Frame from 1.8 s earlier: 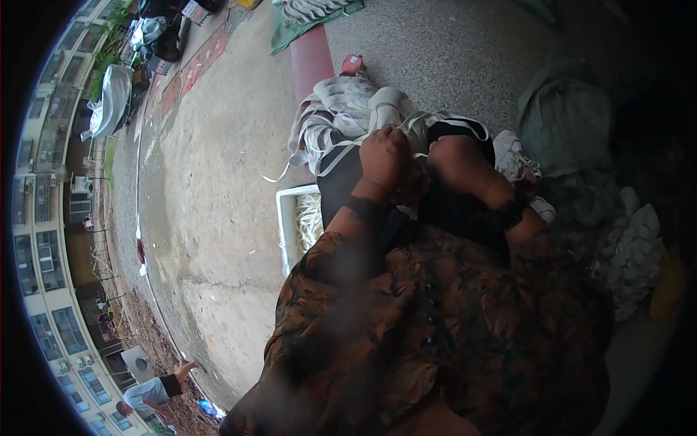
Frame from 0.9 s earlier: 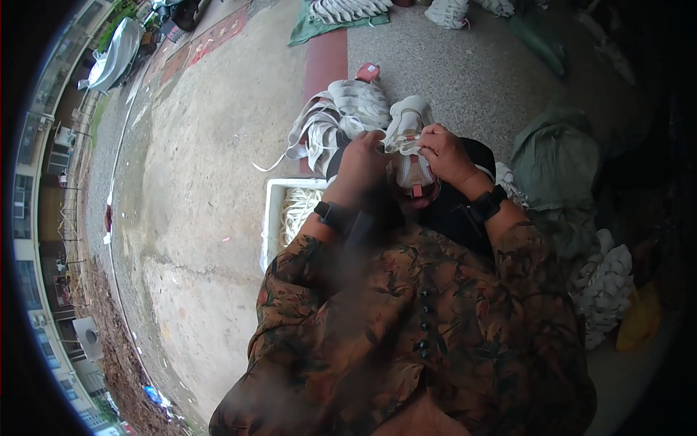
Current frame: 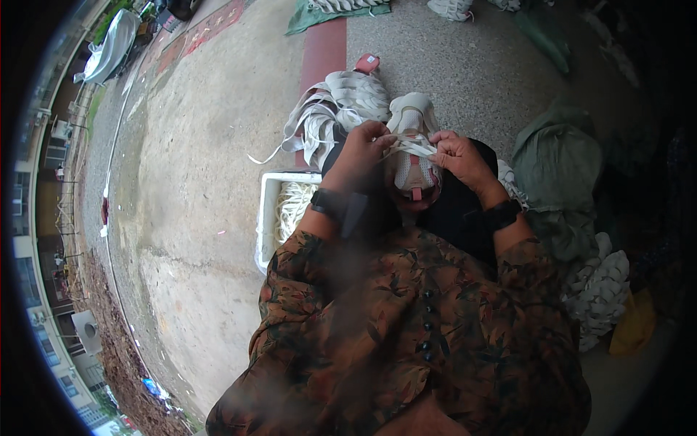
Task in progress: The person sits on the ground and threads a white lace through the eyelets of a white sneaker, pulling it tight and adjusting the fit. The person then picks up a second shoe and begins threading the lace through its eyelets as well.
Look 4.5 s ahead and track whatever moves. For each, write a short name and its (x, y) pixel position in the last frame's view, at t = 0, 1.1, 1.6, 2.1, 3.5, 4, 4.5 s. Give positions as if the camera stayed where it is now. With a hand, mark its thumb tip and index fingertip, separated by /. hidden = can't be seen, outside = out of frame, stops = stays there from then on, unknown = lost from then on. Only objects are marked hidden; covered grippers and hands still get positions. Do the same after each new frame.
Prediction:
left hand: (394, 137)/(391, 143) (396, 146)/(379, 128) (326, 158)/(323, 149) (408, 150)/(403, 145) (261, 237)/(258, 243) (391, 157)/(387, 159) (391, 147)/(389, 154)
right hand: (431, 160)/(441, 163) (436, 166)/(437, 144) (506, 167)/(507, 172) (427, 167)/(433, 138) (560, 237)/(561, 240) (435, 147)/(444, 150) (427, 144)/(434, 144)

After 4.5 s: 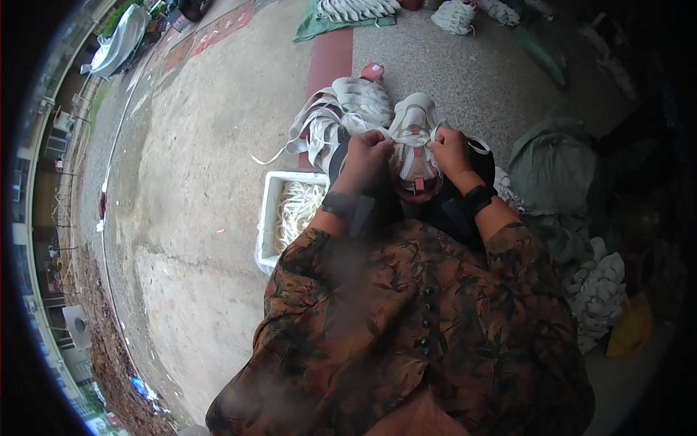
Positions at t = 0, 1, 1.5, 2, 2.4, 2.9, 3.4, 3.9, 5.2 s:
white sneaker with pink trim: (415, 147) (418, 144) (416, 142) (413, 121) (416, 145) (409, 123) (406, 141) stops
white shoelace: (412, 140) (414, 136) (411, 134) (396, 132) (428, 160) (421, 133) (413, 137) stops
left hand: (395, 143)/(392, 150) (397, 151)/(392, 148) (395, 146)/(393, 147) (396, 150)/(391, 150) (404, 147)/(400, 144) (421, 148)/(415, 145) (403, 180)/(399, 176) (393, 156)/(390, 154) (407, 162)/(410, 152)
right hand: (428, 144)/(434, 144) (442, 147)/(440, 141) (432, 143)/(433, 139) (402, 151)/(402, 146) (469, 179)/(476, 186) (431, 151)/(436, 148) (432, 147)/(433, 146) (430, 149)/(428, 153) (429, 145)/(427, 147)

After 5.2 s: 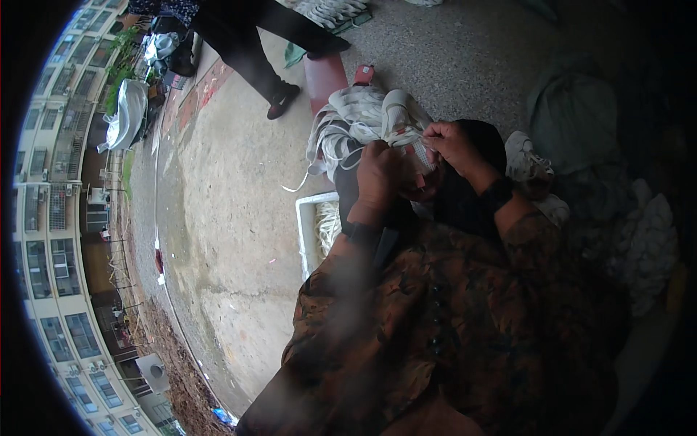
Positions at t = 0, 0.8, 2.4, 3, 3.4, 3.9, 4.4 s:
white shoelace: (405, 138) (409, 136) (391, 143) (403, 141) (393, 143) (408, 148) (403, 142)
left hand: (406, 164)/(406, 154) (420, 160)/(412, 155) (402, 191)/(404, 193) (407, 158)/(400, 160) (377, 159)/(372, 160) (284, 185)/(285, 199) (383, 157)/(376, 153)
right hand: (423, 140)/(421, 143) (428, 136)/(425, 137) (414, 150)/(416, 149) (418, 150)/(418, 147) (417, 156)/(408, 152) (534, 116)/(539, 125) (431, 156)/(423, 140)

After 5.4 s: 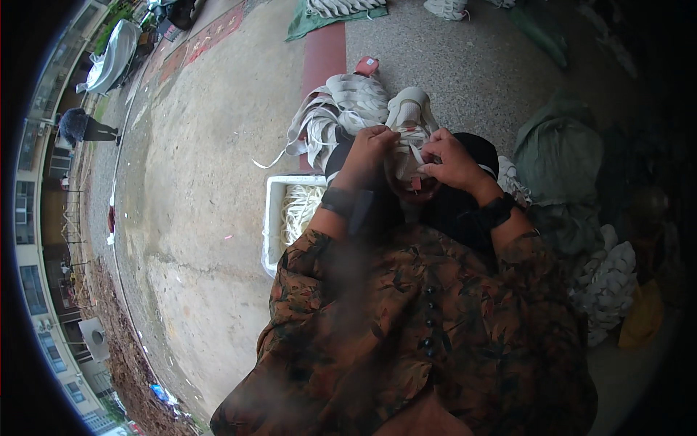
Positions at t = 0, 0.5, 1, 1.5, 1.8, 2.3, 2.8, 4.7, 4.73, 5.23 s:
left hand: (396, 143)/(398, 144) (391, 134)/(395, 144) (393, 134)/(396, 144) (390, 146)/(378, 140) (334, 163)/(332, 152) (389, 154)/(383, 144) (401, 147)/(394, 148) (401, 148)/(394, 144) (400, 148)/(393, 145) (387, 142)/(380, 141)
right hand: (423, 168)/(427, 161) (426, 148)/(432, 140) (442, 129)/(442, 129) (438, 145)/(442, 138) (481, 148)/(482, 141) (442, 152)/(436, 133) (427, 146)/(424, 141) (436, 122)/(433, 122) (436, 124)/(432, 125) (433, 141)/(439, 143)

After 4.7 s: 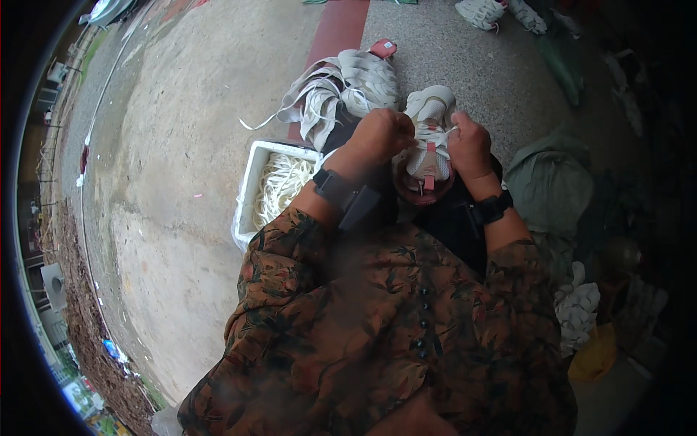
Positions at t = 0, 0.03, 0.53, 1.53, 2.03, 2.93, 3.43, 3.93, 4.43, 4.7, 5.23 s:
white sneaker with pink trim: (428, 144) (428, 145) (425, 144) (423, 143) (423, 143) (423, 143) (428, 127) (424, 122) (425, 130) stops
white shoelace: (431, 135) (433, 136) (429, 137) (424, 146) (418, 141) (425, 138) (431, 136) (419, 129) (402, 139) (417, 138) (424, 133)
left hand: (412, 144)/(406, 138) (411, 144)/(405, 138) (402, 135)/(395, 132) (317, 146)/(320, 145) (238, 193)/(236, 195) (399, 145)/(399, 147) (431, 157)/(422, 167) (428, 158)/(419, 157) (384, 150)/(384, 155) (398, 145)/(398, 144) (407, 143)/(398, 141)
right hand: (453, 127)/(450, 126) (452, 129)/(449, 129) (446, 145)/(451, 149) (506, 183)/(507, 185) (542, 235)/(542, 236) (443, 147)/(449, 153) (439, 154)/(444, 154) (443, 156)/(443, 155) (415, 156)/(413, 158) (414, 159)/(408, 162) (414, 157)/(408, 151)

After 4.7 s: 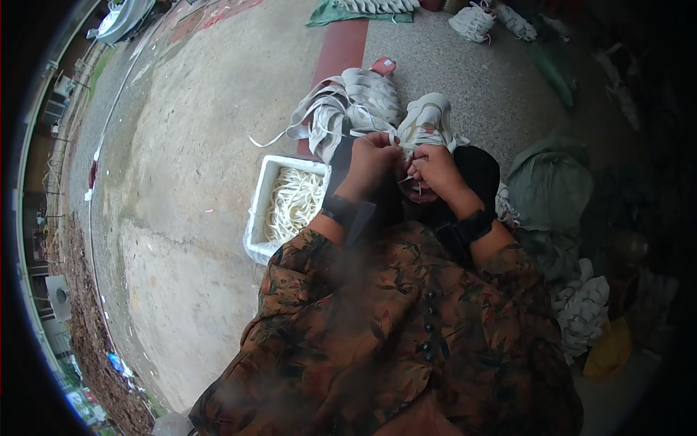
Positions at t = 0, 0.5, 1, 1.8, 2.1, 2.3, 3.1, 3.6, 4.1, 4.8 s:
white shoelace: (417, 142) (423, 138) (414, 142) (432, 145) (434, 139) (435, 140) (427, 152) (430, 149) (433, 147) (422, 149)
left hand: (400, 148)/(399, 148) (408, 148)/(400, 146) (402, 157)/(395, 141) (419, 157)/(411, 156) (427, 165)/(417, 161) (412, 163)/(407, 160) (319, 161)/(319, 161) (393, 163)/(393, 171) (427, 171)/(421, 175) (392, 178)/(387, 175)
right hand: (415, 162)/(410, 165) (416, 160)/(410, 155) (437, 152)/(437, 151) (449, 157)/(457, 157) (450, 172)/(451, 172) (449, 171)/(451, 173) (514, 181)/(516, 184) (449, 159)/(450, 162) (438, 159)/(443, 160) (440, 164)/(445, 166)

